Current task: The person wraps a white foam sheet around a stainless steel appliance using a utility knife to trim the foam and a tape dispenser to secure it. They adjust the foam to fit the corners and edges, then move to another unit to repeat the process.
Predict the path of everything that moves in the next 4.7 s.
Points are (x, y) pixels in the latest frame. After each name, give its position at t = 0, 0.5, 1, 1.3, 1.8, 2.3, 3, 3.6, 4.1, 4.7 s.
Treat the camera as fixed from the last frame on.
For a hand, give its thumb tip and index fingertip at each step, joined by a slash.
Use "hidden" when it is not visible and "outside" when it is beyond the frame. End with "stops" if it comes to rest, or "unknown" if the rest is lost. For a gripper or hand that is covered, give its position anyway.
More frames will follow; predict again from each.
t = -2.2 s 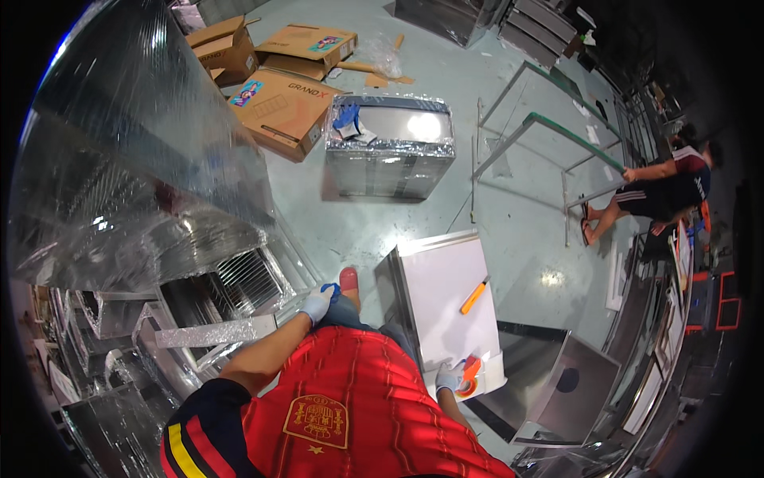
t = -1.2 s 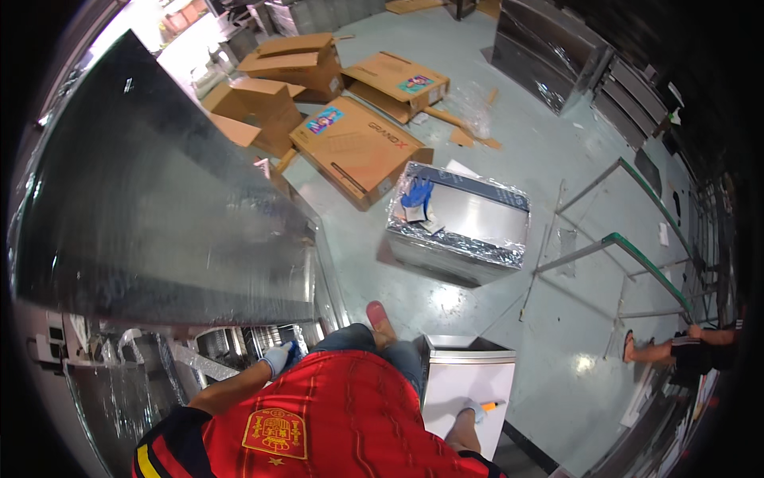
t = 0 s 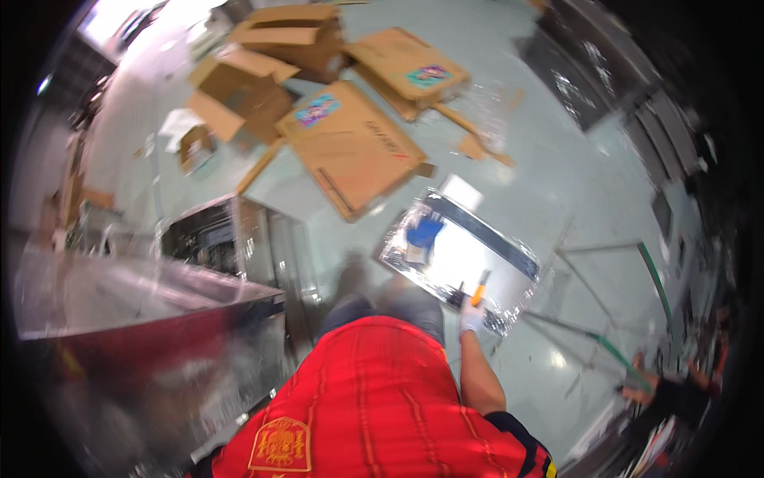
orange utility knife: (479, 293) (498, 253) (496, 261) (499, 274) (497, 273) (497, 262) (505, 260) (486, 291) (488, 287) (470, 289)
thick white foam block: (461, 194) (461, 194) (461, 194) (461, 194) (468, 196) (477, 191) (557, 153) (549, 260) (524, 237) (524, 310)
left hand: (315, 349)/(313, 351) (341, 249)/(336, 254) (410, 189)/(407, 191) (435, 214)/(424, 208) (439, 209)/(433, 195) (456, 201)/(465, 188) (434, 172)/(451, 162) (470, 245)/(490, 224) (474, 234)/(516, 217) (470, 230)/(489, 229)
right hand: (468, 296)/(472, 298) (487, 254)/(495, 258) (489, 259)/(501, 272) (493, 273)/(507, 294) (490, 271)/(505, 294) (490, 262)/(501, 280) (502, 257)/(492, 251) (466, 269)/(478, 274) (476, 272)/(477, 271) (467, 277)/(453, 272)

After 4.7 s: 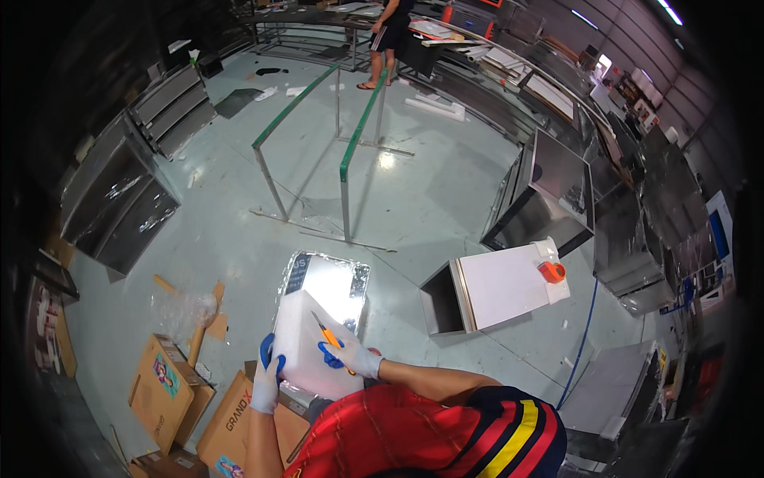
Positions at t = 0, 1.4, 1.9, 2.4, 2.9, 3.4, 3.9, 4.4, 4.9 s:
orange utility knife: (331, 337) (426, 193) (469, 205) (484, 210) (517, 132) (477, 207) (506, 117) (524, 129) (524, 161)
thick white foam block: (313, 347) (430, 173) (425, 125) (437, 98) (443, 77) (462, 46) (480, 20) hidden hidden
left hand: (280, 359)/(275, 337) (383, 235)/(360, 215) (379, 167)/(371, 159) (412, 99)/(409, 105) (426, 72)/(423, 85) (381, 132)/(384, 139) (405, 121)/(401, 130) (457, 116)/(454, 121) (479, 93)/(475, 95)
right hand: (321, 343)/(323, 353) (423, 195)/(422, 194) (464, 206)/(462, 213) (478, 209)/(476, 212) (512, 133)/(509, 138) (473, 201)/(469, 211) (504, 115)/(504, 119) (518, 123)/(518, 128) (523, 156)/(523, 161)

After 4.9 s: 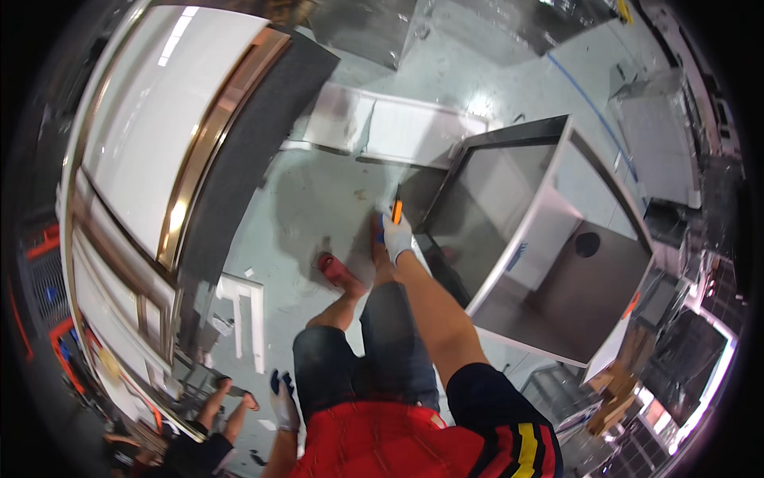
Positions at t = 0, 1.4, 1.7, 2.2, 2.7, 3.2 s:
orange utility knife: (396, 212) (537, 134) (571, 144) (554, 188) (556, 204) (539, 158)
white foam sheet: (418, 131) (433, 142) (438, 137) (424, 123) (406, 117) (477, 45)
left hand: (283, 380)/(278, 371) (394, 176)/(380, 178) (405, 173)/(398, 175) (375, 146)/(368, 150) (350, 145)/(340, 152) (394, 91)/(391, 88)
right hand: (383, 214)/(388, 207) (520, 125)/(523, 130) (570, 145)/(577, 154) (551, 187)/(557, 200) (554, 205)/(559, 214) (539, 159)/(544, 170)

